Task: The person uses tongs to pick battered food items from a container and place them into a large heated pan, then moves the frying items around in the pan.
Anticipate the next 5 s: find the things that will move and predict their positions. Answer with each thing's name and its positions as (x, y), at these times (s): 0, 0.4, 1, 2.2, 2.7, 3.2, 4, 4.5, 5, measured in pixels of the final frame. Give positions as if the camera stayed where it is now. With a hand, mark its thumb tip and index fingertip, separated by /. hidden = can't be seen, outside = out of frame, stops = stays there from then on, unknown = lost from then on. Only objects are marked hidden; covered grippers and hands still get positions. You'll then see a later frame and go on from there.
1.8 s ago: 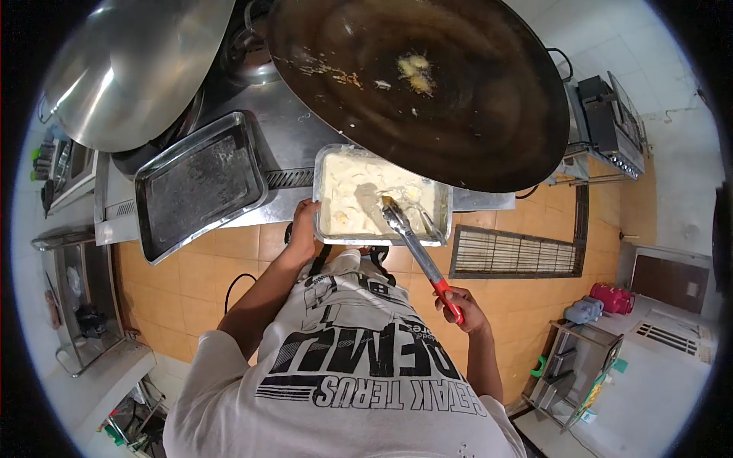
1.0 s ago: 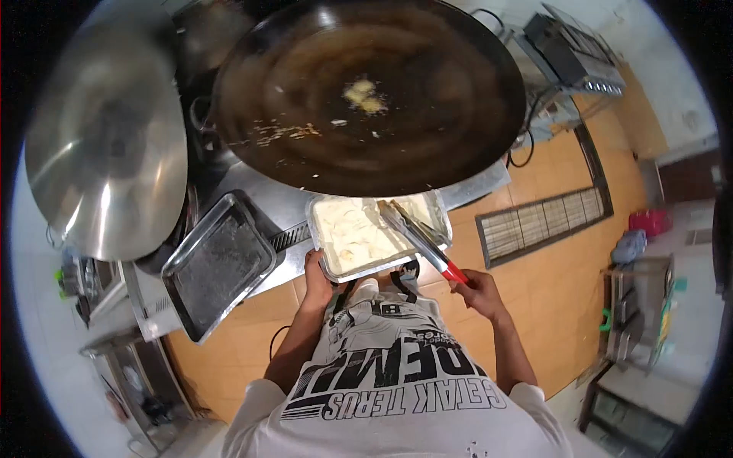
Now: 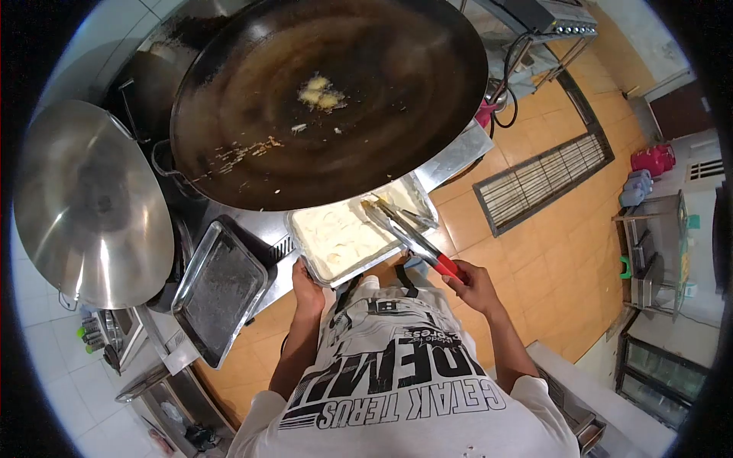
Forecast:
metal tongs with red handles: (415, 239) (410, 240) (416, 247) (414, 251) (412, 254) (412, 256) (413, 255) (425, 268) (471, 223)
right hand: (445, 278)/(447, 268) (444, 280)/(447, 265) (451, 277)/(441, 282) (446, 278)/(438, 287) (445, 281)/(437, 290) (444, 284)/(436, 292) (447, 285)/(439, 294) (466, 298)/(457, 304) (537, 282)/(516, 285)

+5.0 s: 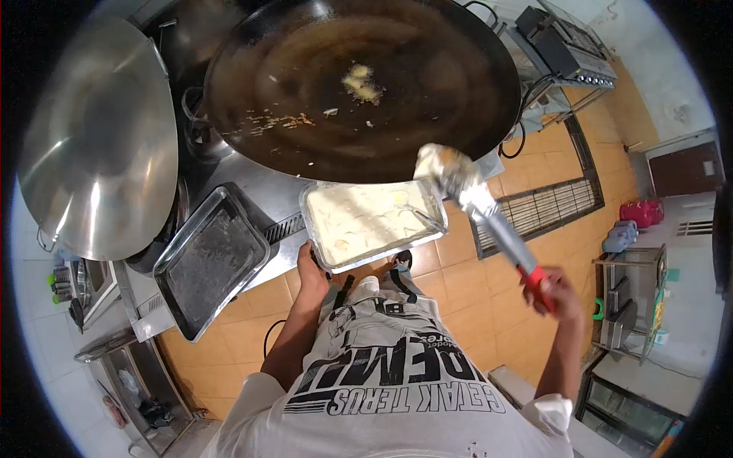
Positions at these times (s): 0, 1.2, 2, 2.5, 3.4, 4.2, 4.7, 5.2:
metal tongs with red handles: (495, 227) (440, 89) (522, 249) (403, 242) (394, 230) (425, 249) (432, 239) (419, 241)
battered food piece: (426, 163) (371, 97) stops
right hand: (547, 283)/(524, 287) (484, 102)/(486, 82) (563, 312)/(548, 295) (427, 284)/(439, 270) (422, 268)/(429, 260) (458, 280)/(464, 268) (468, 272)/(473, 263) (466, 256)/(471, 253)

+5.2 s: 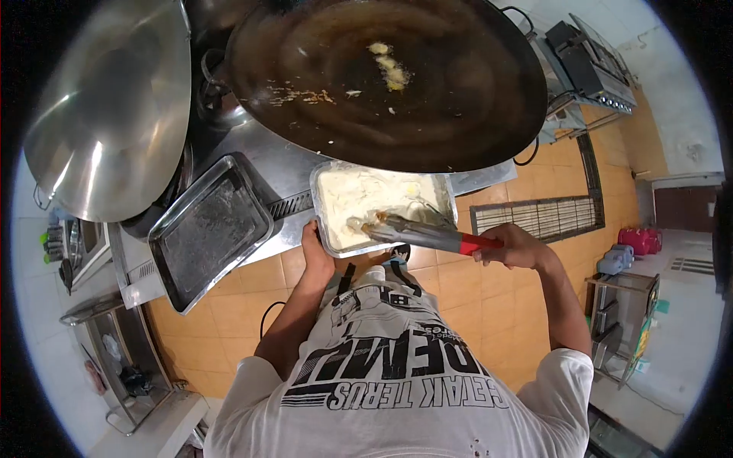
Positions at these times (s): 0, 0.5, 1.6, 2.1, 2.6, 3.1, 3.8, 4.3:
metal tongs with red handles: (433, 236) (430, 228) (401, 237) (399, 233) (375, 219) (383, 221) stops
metal spoon: (435, 212) (435, 212) (435, 212) (435, 212) (435, 212) (435, 212) (433, 202) (431, 187)
left hand: (313, 219)/(328, 215) (312, 221)/(325, 216) (306, 223)/(322, 221) (307, 242)/(317, 246) (318, 244)/(327, 246) (320, 235)/(330, 235) stops
right hand: (478, 258)/(482, 255) (463, 268)/(471, 249) (438, 288)/(444, 264) (432, 280)/(442, 251) (408, 254)/(420, 223) (404, 258)/(424, 220) (438, 214)/(444, 204) (441, 199)/(442, 197)

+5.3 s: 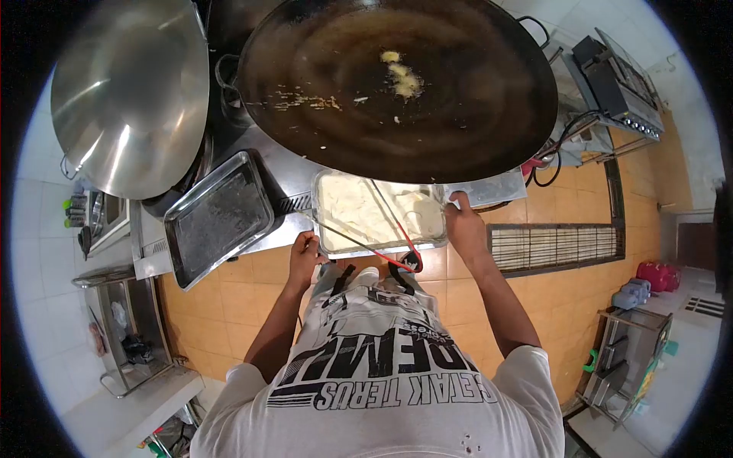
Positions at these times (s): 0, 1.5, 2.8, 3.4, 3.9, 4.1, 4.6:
metal spoon: (438, 202) (461, 229) (419, 72) (422, 73) (514, 105) (501, 241) (435, 206)
battered food piece: (409, 202) (445, 215) (412, 80) (384, 90) stops
left hand: (316, 238)/(317, 237) (301, 239)/(297, 233) stops
right hand: (452, 216)/(452, 215) (481, 250)/(479, 248) (443, 77)/(442, 73) (443, 80)/(444, 78) (539, 128)/(545, 136) (520, 265)/(518, 265) (436, 221)/(446, 216)

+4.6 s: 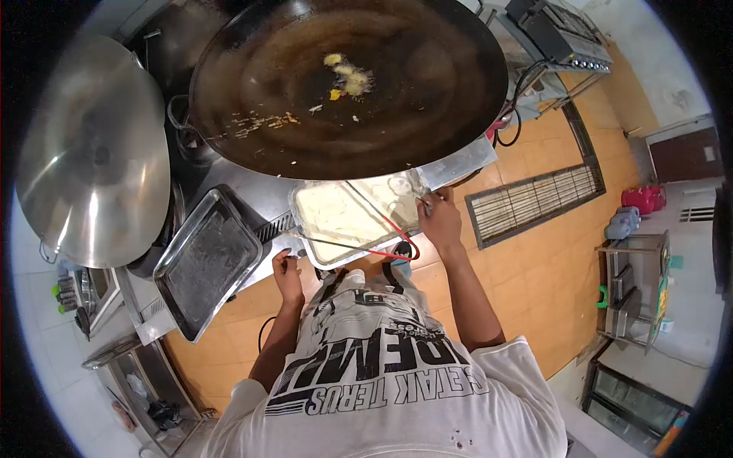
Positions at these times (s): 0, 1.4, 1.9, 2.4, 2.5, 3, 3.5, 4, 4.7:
metal tongs with red handles: (366, 229) (412, 230) (420, 218) (394, 211) (387, 211) (401, 223) (384, 226) (368, 219) (384, 217)
left hand: (292, 257)/(289, 252) (288, 252)/(284, 247) (306, 226)/(294, 219) (292, 224)/(298, 222) (290, 225)/(297, 225) (283, 231)/(290, 234) (284, 228)/(290, 232) (288, 239)/(293, 236) (257, 268)/(259, 263)
right hand: (420, 204)/(427, 198) (446, 267)/(448, 234) (459, 241)/(461, 212) (428, 226)/(428, 204) (421, 230)/(419, 208) (431, 245)/(428, 219) (414, 253)/(412, 230) (404, 238)/(397, 217) (425, 227)/(415, 209)

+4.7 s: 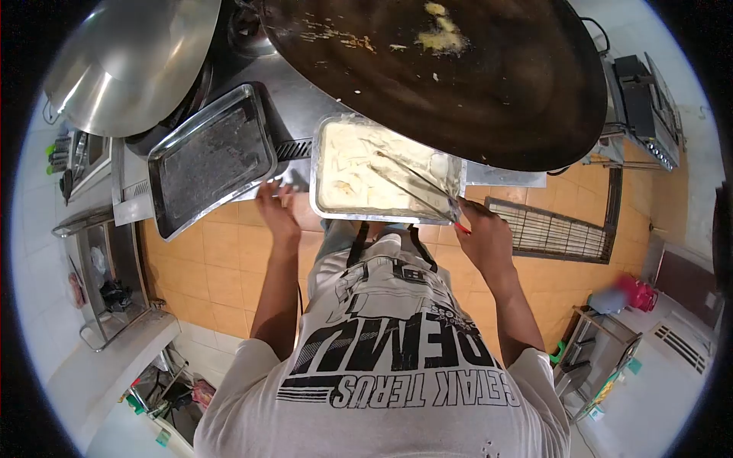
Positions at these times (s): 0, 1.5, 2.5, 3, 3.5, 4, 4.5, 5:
metal tongs with red handles: (419, 189) (414, 211) (426, 209) (416, 223) (419, 217) (409, 235) (612, 121) (533, 19)
left hand: (263, 186)/(267, 181) (311, 170)/(317, 169) (311, 171)/(318, 169) (310, 170)/(318, 168) (311, 171)/(319, 168) (312, 171)/(318, 167) (312, 176)/(318, 171) (306, 173)/(313, 169)
right hand: (461, 224)/(461, 202) (448, 250)/(454, 221) (460, 262)/(476, 226) (432, 268)/(433, 250) (434, 264)/(438, 246) (432, 293)/(443, 264) (608, 224)/(641, 178) (567, 56)/(581, 41)

